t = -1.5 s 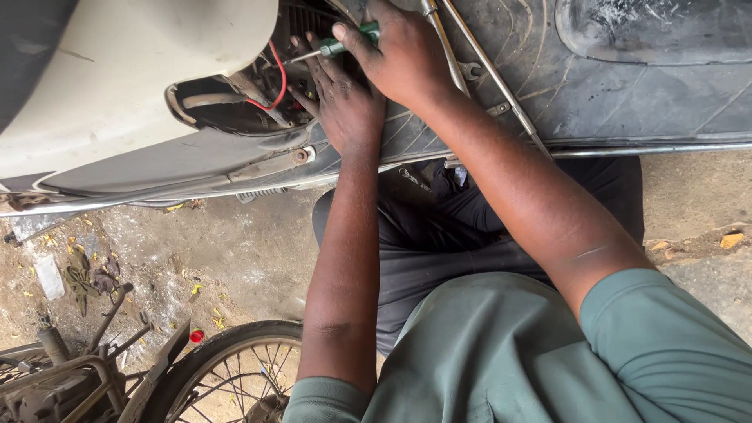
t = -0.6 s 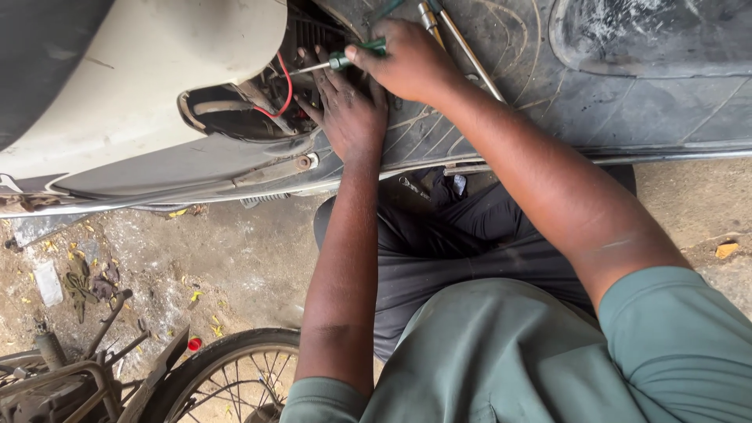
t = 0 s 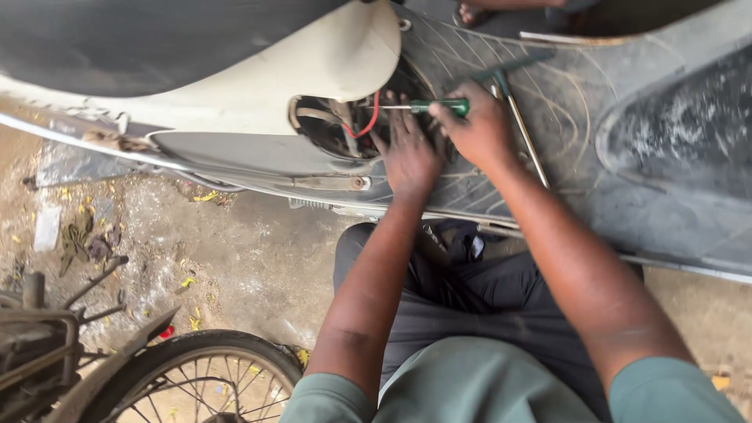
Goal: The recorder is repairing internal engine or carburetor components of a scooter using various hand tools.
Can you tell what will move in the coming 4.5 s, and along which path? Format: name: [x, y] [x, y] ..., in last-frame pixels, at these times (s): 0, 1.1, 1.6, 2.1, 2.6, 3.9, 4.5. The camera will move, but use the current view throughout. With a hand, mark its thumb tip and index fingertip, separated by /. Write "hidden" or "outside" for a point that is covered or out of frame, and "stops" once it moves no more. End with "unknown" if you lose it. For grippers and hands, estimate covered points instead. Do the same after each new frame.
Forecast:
green-handled screwdriver: [417, 107] [416, 109] [548, 125] [591, 124] stops
left hand: [441, 129]/[396, 96] [437, 133]/[400, 108] [440, 138]/[409, 109] [443, 129]/[419, 117] [445, 132]/[437, 126] [463, 147]/[452, 137] [453, 114]/[437, 103]
right hand: [432, 112]/[448, 105] [431, 106]/[450, 109] [558, 140]/[574, 132] [495, 171]/[506, 156] [512, 154]/[512, 150] [519, 174]/[520, 156] [534, 162]/[540, 150]

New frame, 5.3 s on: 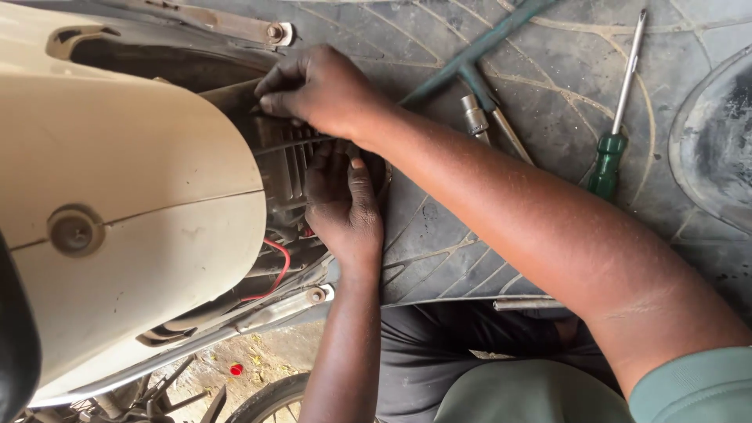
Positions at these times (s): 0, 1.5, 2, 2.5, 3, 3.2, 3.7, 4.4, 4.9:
left hand: [358, 165]/[335, 145] [366, 170]/[358, 170] [337, 186]/[332, 182] [348, 190]/[345, 191] [356, 186]/[354, 187] [358, 185]/[359, 187] [359, 171]/[351, 164] [430, 31]/[404, 20] [444, 6]/[426, 6]
right hand: [265, 104]/[261, 96] [273, 119]/[282, 120] [264, 99]/[265, 89] [268, 117]/[273, 109] [249, 127]/[254, 117] [249, 124]/[257, 114] [272, 109]/[266, 89] [279, 81]/[282, 67] [284, 73]/[293, 76]

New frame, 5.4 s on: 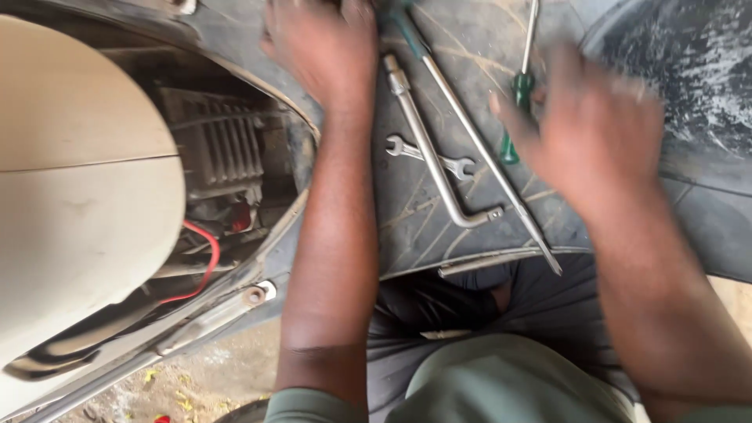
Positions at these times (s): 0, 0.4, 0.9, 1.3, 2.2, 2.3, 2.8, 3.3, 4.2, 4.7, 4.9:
green-handled screwdriver: [524, 78] [488, 66] [319, 37] [305, 63] [309, 50] [312, 68] [312, 57] [301, 56] [298, 56] stops
left hand: outside outside/[338, 5] outside/[305, 8] [285, 21]/[301, 5] [257, 37]/[294, 19] [245, 38]/[281, 17] [227, 60]/[242, 20] [222, 61]/[242, 14] [250, 50]/[271, 5] stops
right hand: [497, 86]/[547, 52] [505, 82]/[522, 45] [358, 32]/[364, 2] [333, 68]/[343, 46] [347, 62]/[366, 17] [343, 69]/[364, 35] [340, 44]/[360, 12] [326, 49]/[350, 25] [310, 43]/[338, 11] [323, 55]/[344, 24] [329, 62]/[343, 8]

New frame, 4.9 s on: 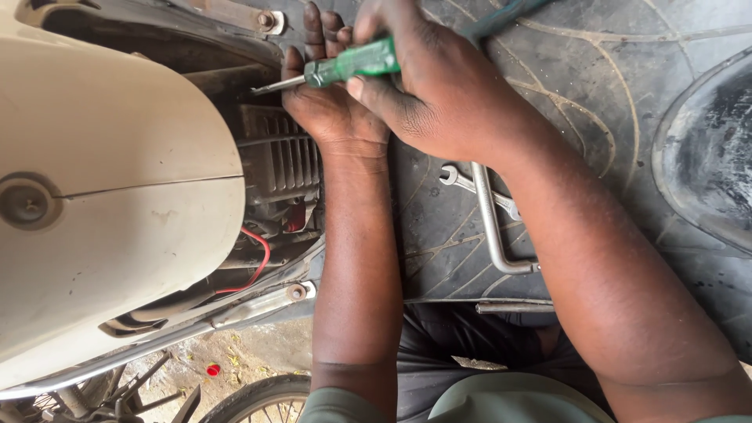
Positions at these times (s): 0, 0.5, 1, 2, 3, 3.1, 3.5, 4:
right hand: [357, 82]/[377, 28] [343, 80]/[377, 41] [343, 73]/[378, 37] [341, 79]/[372, 46] [351, 75]/[382, 41] [348, 68]/[384, 45] [350, 77]/[378, 33] [341, 82]/[370, 39]

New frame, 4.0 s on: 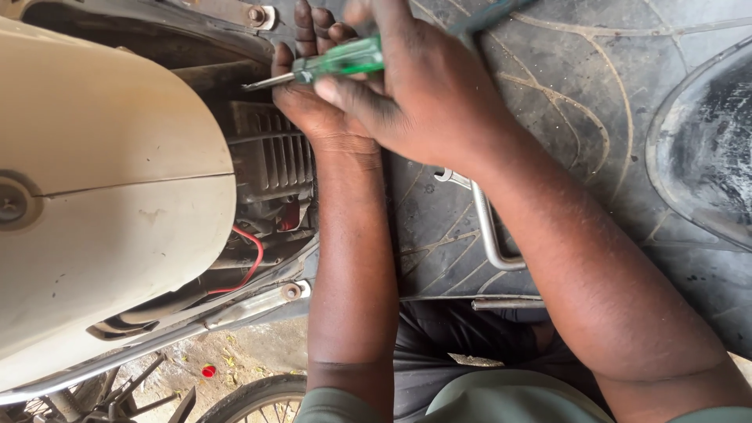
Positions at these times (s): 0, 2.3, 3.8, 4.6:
green-handled screwdriver: [313, 69] [296, 72] [383, 176] [385, 265]
left hand: [282, 48]/[306, 8] [285, 43]/[303, 39] [315, 80]/[324, 55] [346, 214]/[355, 179]
right hand: [327, 82]/[356, 39] [319, 81]/[339, 47] [393, 200]/[391, 164] [399, 274]/[380, 252]

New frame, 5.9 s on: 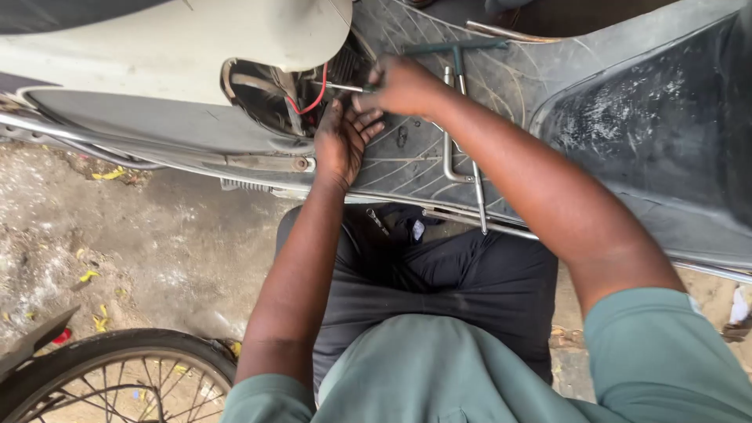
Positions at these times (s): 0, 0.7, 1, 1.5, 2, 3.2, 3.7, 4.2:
green-handled screwdriver: [364, 89] [364, 84] [354, 91] [355, 92] [353, 84] hidden outside outside
left hand: [335, 99]/[360, 92] [332, 99]/[356, 85] [335, 99]/[366, 93] [341, 100]/[369, 93] [342, 95]/[371, 86] [403, 99]/[410, 85] [412, 105]/[418, 95] [410, 107]/[417, 100]
right hand: [361, 105]/[376, 81] [374, 98]/[370, 74] [360, 92]/[375, 105] [355, 91]/[359, 92] [358, 96]/[360, 85] unknown

